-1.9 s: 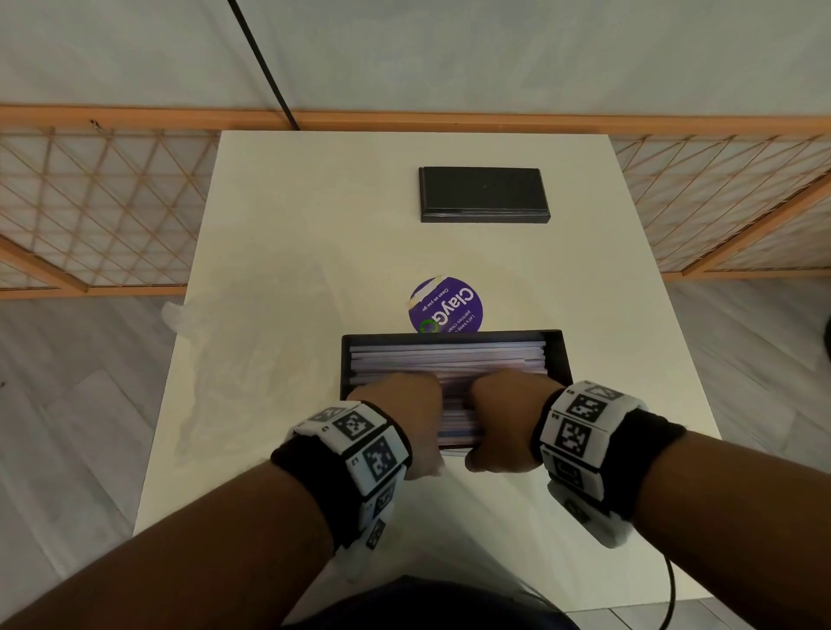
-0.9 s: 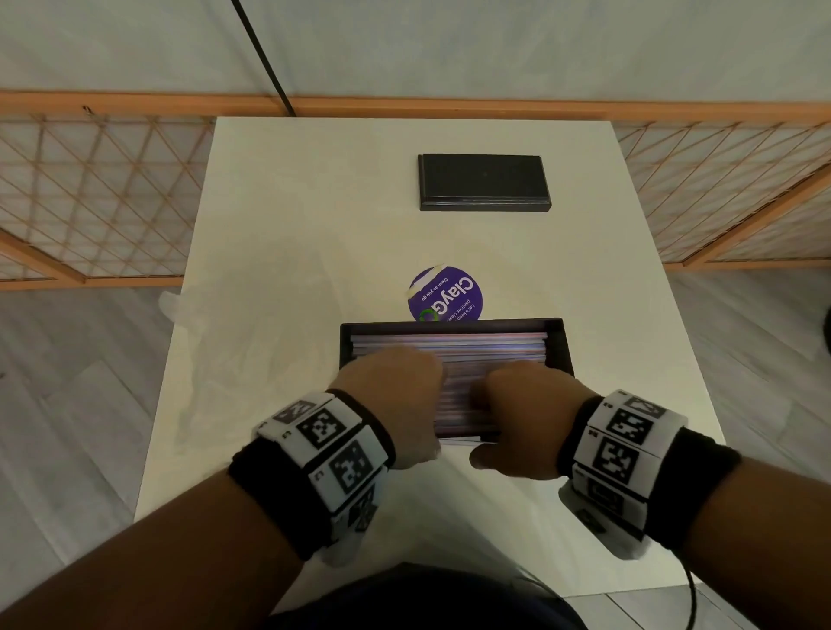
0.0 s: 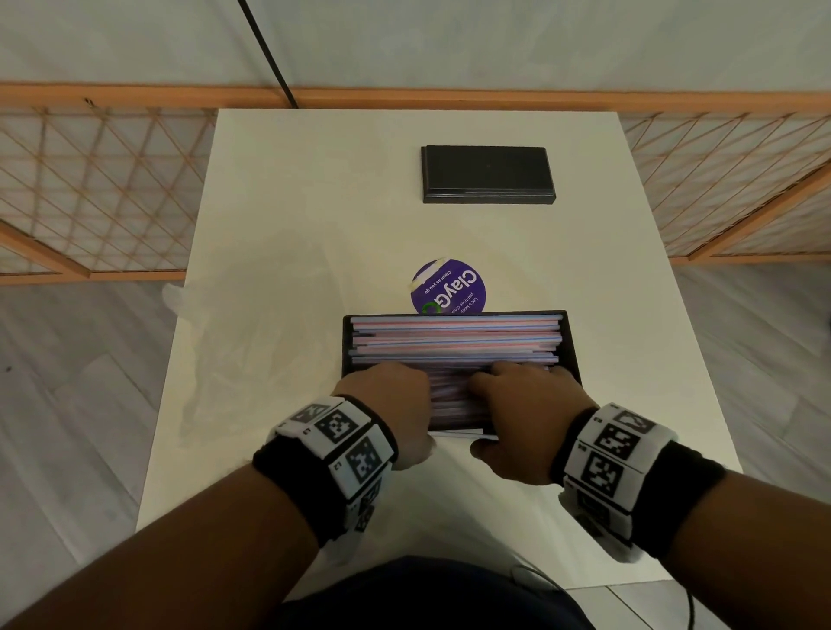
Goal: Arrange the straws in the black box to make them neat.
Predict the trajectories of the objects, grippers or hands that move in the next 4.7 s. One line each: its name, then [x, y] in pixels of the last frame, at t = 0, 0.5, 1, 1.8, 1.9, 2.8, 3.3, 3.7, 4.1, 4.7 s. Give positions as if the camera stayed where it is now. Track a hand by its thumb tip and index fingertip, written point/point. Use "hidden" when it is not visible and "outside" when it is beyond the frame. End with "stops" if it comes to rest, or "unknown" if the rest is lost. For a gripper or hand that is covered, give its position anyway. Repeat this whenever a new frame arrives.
black straw box: [460, 372] [460, 372] [460, 372] [460, 372] [460, 372] [470, 345] [472, 340] [473, 340] [475, 339] [460, 340]
bunch of pink and blue straws: [454, 361] [456, 361] [456, 363] [456, 363] [457, 363] [462, 345] [472, 341] [472, 341] [472, 341] [455, 340]
single pale straw: [457, 435] [457, 435] [457, 435] [457, 435] [457, 435] [457, 435] [457, 435] [449, 405] [447, 408] hidden
left hand: [436, 441]/[422, 411] [434, 442]/[417, 415] [442, 438]/[431, 392] [426, 426]/[420, 403] [445, 427]/[426, 399] [410, 289]/[416, 281] [412, 285]/[418, 278] [412, 286]/[418, 293] [410, 286]/[414, 298] [349, 258]/[394, 262]
right hand: [468, 448]/[470, 401] [466, 454]/[468, 401] [474, 443]/[487, 414] [483, 442]/[487, 417] [493, 444]/[494, 429] [438, 401]/[437, 314] [485, 461]/[492, 449] [479, 434]/[481, 408] [526, 454]/[512, 431] [520, 397]/[518, 390]

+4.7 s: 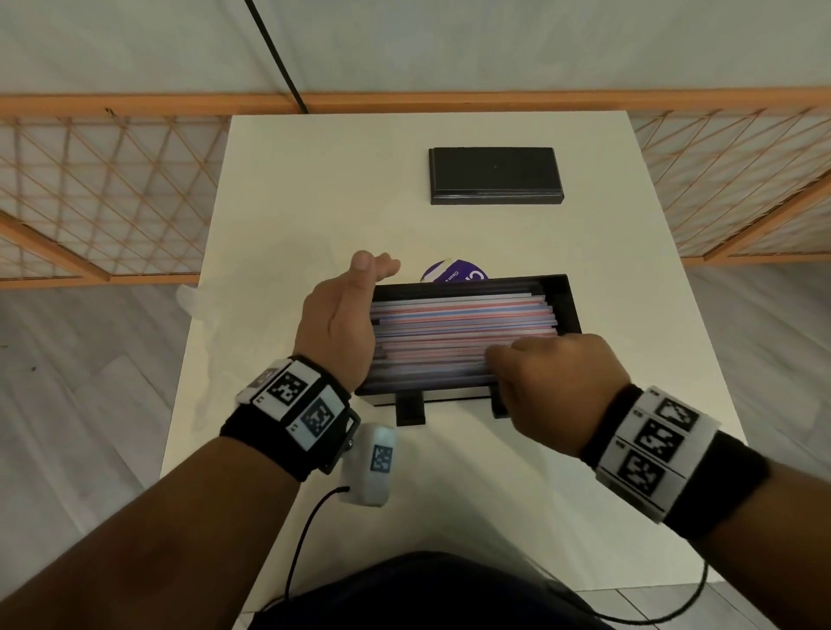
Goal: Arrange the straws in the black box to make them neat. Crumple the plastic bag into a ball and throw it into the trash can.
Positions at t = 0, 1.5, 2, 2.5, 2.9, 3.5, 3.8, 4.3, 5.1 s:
black straw box: [465, 338] [466, 286] [465, 310] stops
bunch of pink and blue straws: [460, 338] [470, 286] [470, 286] [457, 302] [455, 305] stops
left hand: [354, 256]/[400, 261] [363, 220]/[378, 240] [393, 247]/[362, 230] [435, 286]/[434, 298] [441, 290]/[439, 305] [415, 252]/[416, 268] [314, 209]/[328, 228] [334, 241]/[354, 244] [332, 340]/[299, 318]
right hand: [525, 395]/[523, 388] [571, 272]/[576, 295] [537, 256]/[556, 263] [476, 270]/[472, 283] [479, 263]/[473, 270] [489, 242]/[491, 255] [553, 212]/[547, 217] [572, 239]/[532, 248] [460, 384]/[479, 389]

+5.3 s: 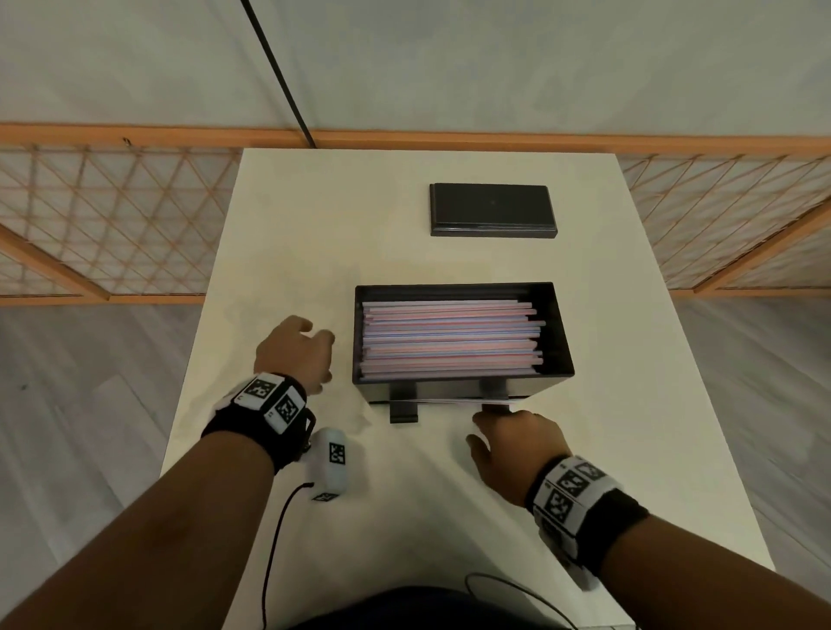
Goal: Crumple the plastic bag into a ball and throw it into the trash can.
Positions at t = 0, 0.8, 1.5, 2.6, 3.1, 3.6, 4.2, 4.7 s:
bunch of pink and blue straws: [451, 339] [451, 339] [451, 339] [446, 334] [441, 332] [314, 368] stops
clear plastic bag: [262, 344] [262, 344] [262, 344] [262, 344] [262, 344] [280, 373] [378, 242] [304, 240]
left hand: [323, 332]/[312, 325] [390, 298]/[368, 272] [327, 262]/[346, 257] [355, 282]/[384, 273] [312, 279]/[309, 266] [318, 381]/[288, 355] [374, 228]/[388, 252] [342, 193]/[394, 226]
right hand: [468, 431]/[476, 422] [482, 414]/[480, 402] [538, 441]/[544, 442] [429, 401]/[441, 384] [441, 366]/[453, 352] [505, 273]/[503, 259] [386, 279]/[393, 258] [354, 294]/[350, 250]

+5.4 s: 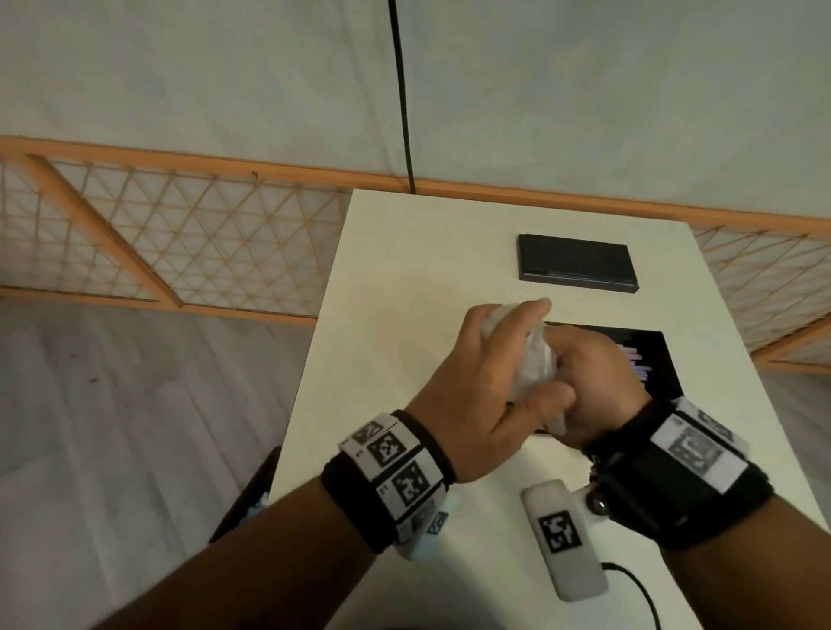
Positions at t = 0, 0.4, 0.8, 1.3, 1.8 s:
clear plastic bag: [530, 361] [528, 446] hidden hidden hidden
left hand: [556, 374]/[542, 303] [518, 434]/[508, 452] unknown
right hand: [506, 352]/[511, 357] [544, 440]/[524, 439] unknown

